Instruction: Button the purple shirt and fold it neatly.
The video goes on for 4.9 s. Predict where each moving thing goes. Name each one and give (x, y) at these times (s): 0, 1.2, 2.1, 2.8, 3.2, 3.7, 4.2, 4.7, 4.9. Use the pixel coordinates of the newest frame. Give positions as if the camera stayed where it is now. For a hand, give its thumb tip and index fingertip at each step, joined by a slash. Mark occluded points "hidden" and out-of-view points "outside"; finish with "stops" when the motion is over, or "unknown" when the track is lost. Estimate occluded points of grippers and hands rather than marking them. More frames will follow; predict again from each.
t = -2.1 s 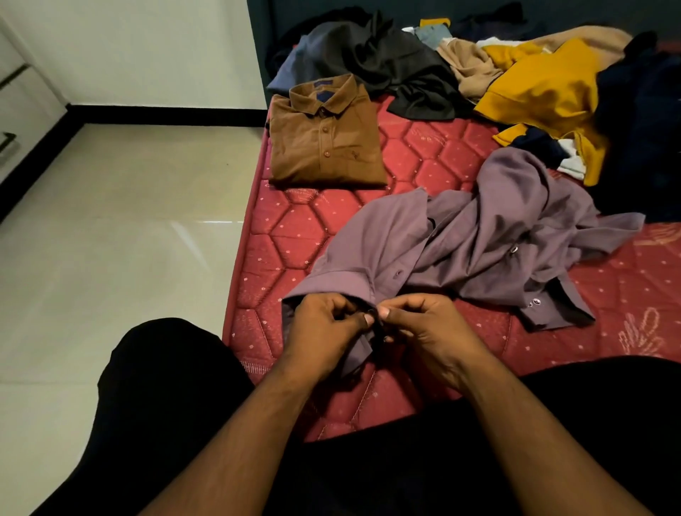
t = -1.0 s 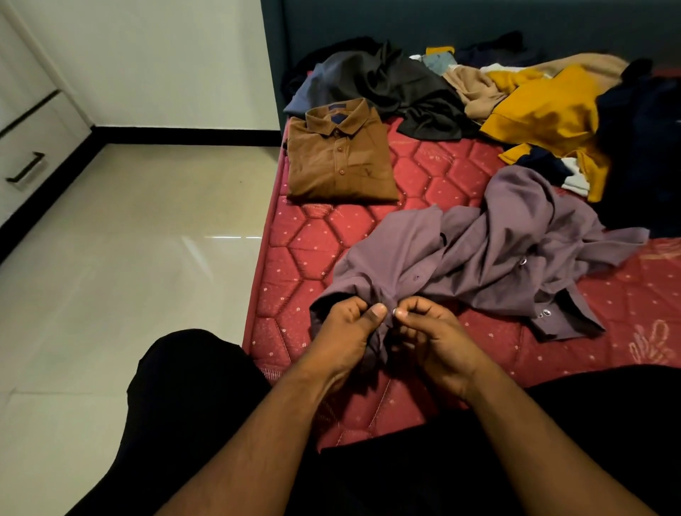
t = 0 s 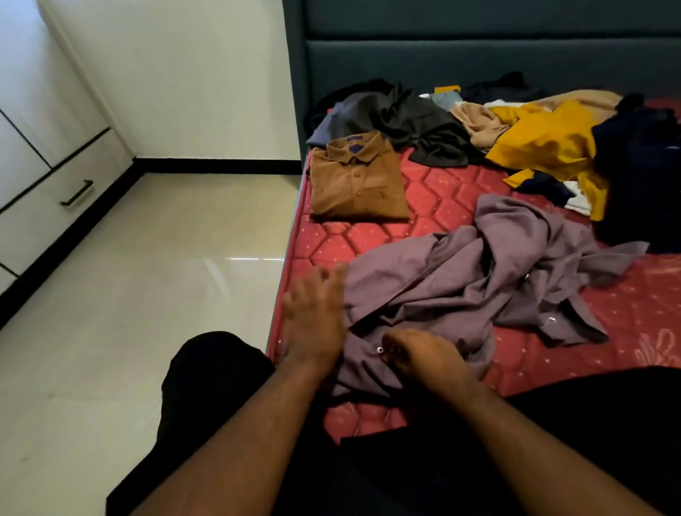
left hand: (337, 304)/(339, 268) (373, 306)/(377, 306) (383, 309)/(390, 305) (393, 323)/(395, 307) (346, 333)/(358, 329) (380, 299)/(377, 304) (391, 303)/(402, 299) (398, 303)/(404, 299) (401, 304)/(401, 298)
right hand: (381, 347)/(385, 341) (400, 315)/(393, 311) (395, 315)/(396, 301) (403, 310)/(404, 310) (389, 339)/(400, 323) (407, 319)/(401, 311) (415, 305)/(412, 297) (412, 310)/(406, 302) (412, 309)/(407, 304)

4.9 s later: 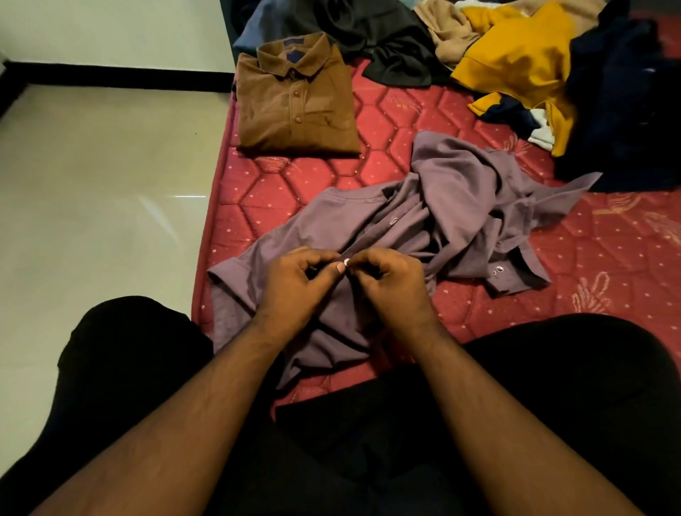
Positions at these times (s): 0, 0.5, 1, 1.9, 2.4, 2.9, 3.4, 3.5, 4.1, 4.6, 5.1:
purple button-up shirt: (399, 234) (400, 237) (400, 240) (384, 229) (383, 261) (384, 260) (393, 244) (402, 246) (385, 253) (369, 267) (359, 287)
left hand: (341, 263)/(342, 255) (341, 275)/(343, 260) (344, 289)/(349, 274) (200, 174)/(213, 135) (357, 320)/(363, 280) (361, 357)/(387, 321) (357, 126)/(340, 159) (336, 26)/(310, 80) (317, 217)/(286, 182) (229, 211)/(244, 161) (279, 225)/(273, 182)
right hand: (355, 268)/(349, 262) (351, 273)/(348, 261) (352, 273)/(353, 271) (452, 200)/(442, 232) (421, 274)/(426, 241) (425, 343)/(412, 267) (520, 163)/(503, 171) (551, 138)/(557, 168) (425, 238)/(408, 235) (429, 259)/(453, 263) (427, 238)/(417, 206)

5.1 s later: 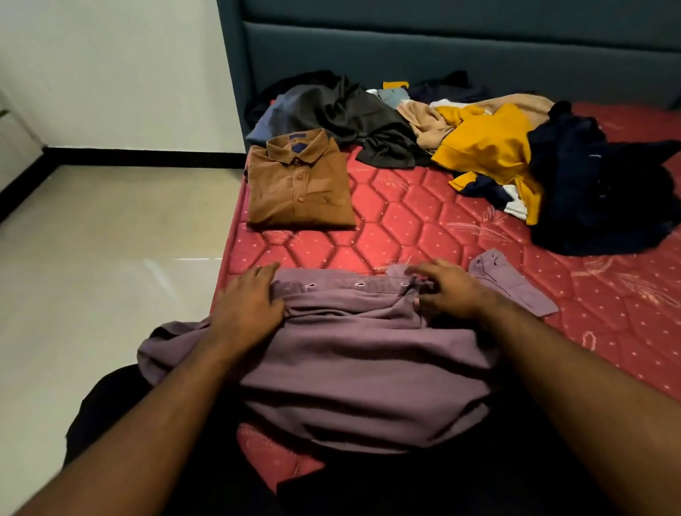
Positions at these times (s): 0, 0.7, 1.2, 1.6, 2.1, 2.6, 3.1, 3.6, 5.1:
purple button-up shirt: (356, 351) (368, 324) (376, 335) (381, 335) (378, 329) (378, 329) (374, 335) (374, 338) (363, 349)
left hand: (282, 294)/(278, 256) (280, 330)/(256, 284) (263, 307)/(265, 297) (280, 309)/(285, 307) (305, 321)/(309, 322) (311, 335)/(315, 329) (318, 341)/(327, 319) (297, 349)/(313, 343) (339, 321)/(344, 316)
right hand: (418, 303)/(407, 273) (348, 341)/(354, 338) (288, 350)/(287, 347) (308, 357)/(306, 345) (331, 330)/(317, 314) (326, 333)/(324, 327) (331, 334)/(338, 332) (312, 349)/(323, 348) (354, 328)/(349, 318)

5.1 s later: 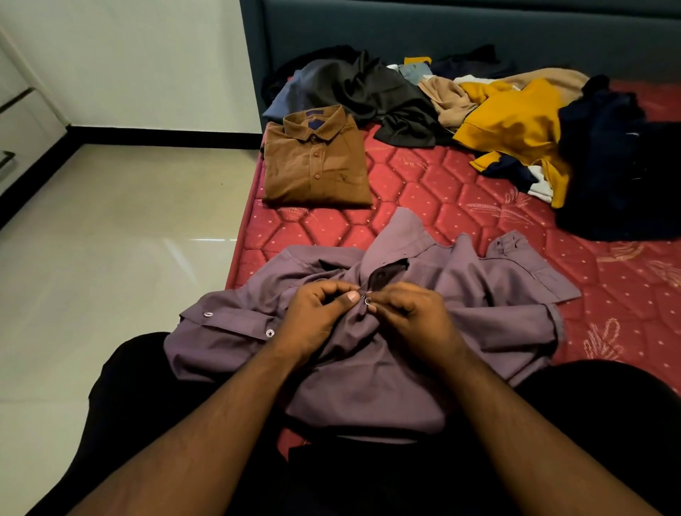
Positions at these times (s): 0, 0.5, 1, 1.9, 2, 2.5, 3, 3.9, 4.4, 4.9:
purple button-up shirt: (378, 325) (379, 339) (372, 334) (371, 335) (373, 335) (376, 336) (372, 334) stops
left hand: (354, 296)/(359, 291) (365, 316)/(367, 301) (355, 330)/(355, 329) (322, 324)/(346, 305) (318, 318)/(345, 300) (376, 316)/(364, 313) (337, 322)/(324, 322) (350, 301)/(354, 299) (362, 306)/(370, 300) (369, 314)/(371, 303)
right hand: (369, 303)/(364, 294) (371, 314)/(372, 301) (370, 327)/(378, 332) (374, 314)/(386, 308) (396, 307)/(407, 307) (385, 324)/(381, 316) (389, 309)/(387, 311) (371, 326)/(373, 317) (378, 307)/(373, 301) (377, 307)/(379, 311)

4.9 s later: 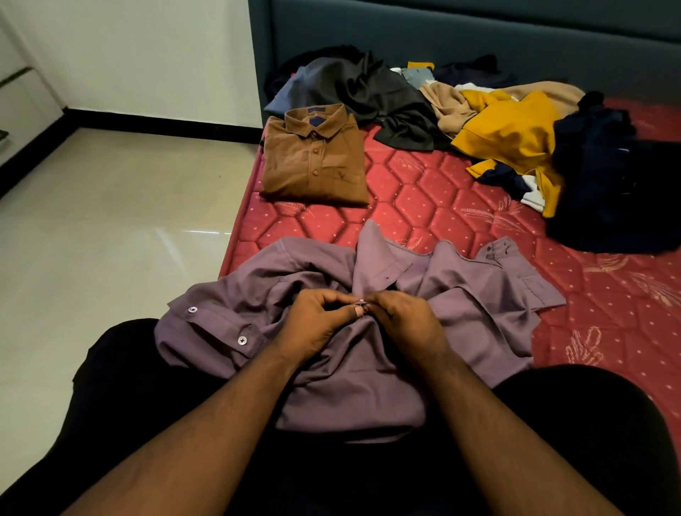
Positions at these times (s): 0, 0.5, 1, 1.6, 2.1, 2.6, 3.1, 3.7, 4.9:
purple button-up shirt: (360, 332) (360, 333) (363, 336) (362, 334) (359, 336) (368, 337) (370, 340) (365, 326) (381, 212)
left hand: (360, 309)/(362, 299) (357, 317)/(365, 309) (349, 314)/(341, 304) (357, 286)/(361, 286) (363, 304)/(369, 301) (371, 304)/(380, 301) (385, 312)/(387, 326) (318, 270)/(321, 249) (322, 282)/(321, 269)
right hand: (368, 302)/(370, 307) (371, 319)/(372, 318) (402, 328)/(385, 326) (385, 292)/(379, 284) (376, 307)/(372, 292) (384, 300)/(382, 298) (402, 304)/(408, 307) (420, 320)/(429, 300) (458, 303)/(457, 294)

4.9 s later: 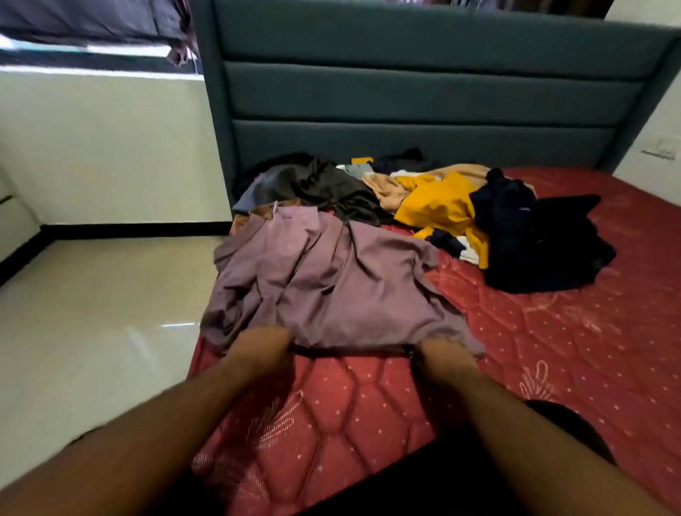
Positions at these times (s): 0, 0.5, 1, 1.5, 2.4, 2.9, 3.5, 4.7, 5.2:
purple button-up shirt: (335, 285) (336, 280) (336, 265) (344, 177) (317, 109) (376, 68) outside outside (434, 174)
left hand: (289, 356)/(288, 345) (288, 348)/(283, 346) (257, 290)/(259, 286) (180, 0)/(179, 13) outside outside outside outside (293, 192)/(329, 151)
right hand: (415, 357)/(415, 350) (422, 345)/(417, 343) (436, 325)/(436, 318) (501, 89)/(483, 98) outside outside (499, 30)/(485, 59) outside (567, 219)/(554, 208)

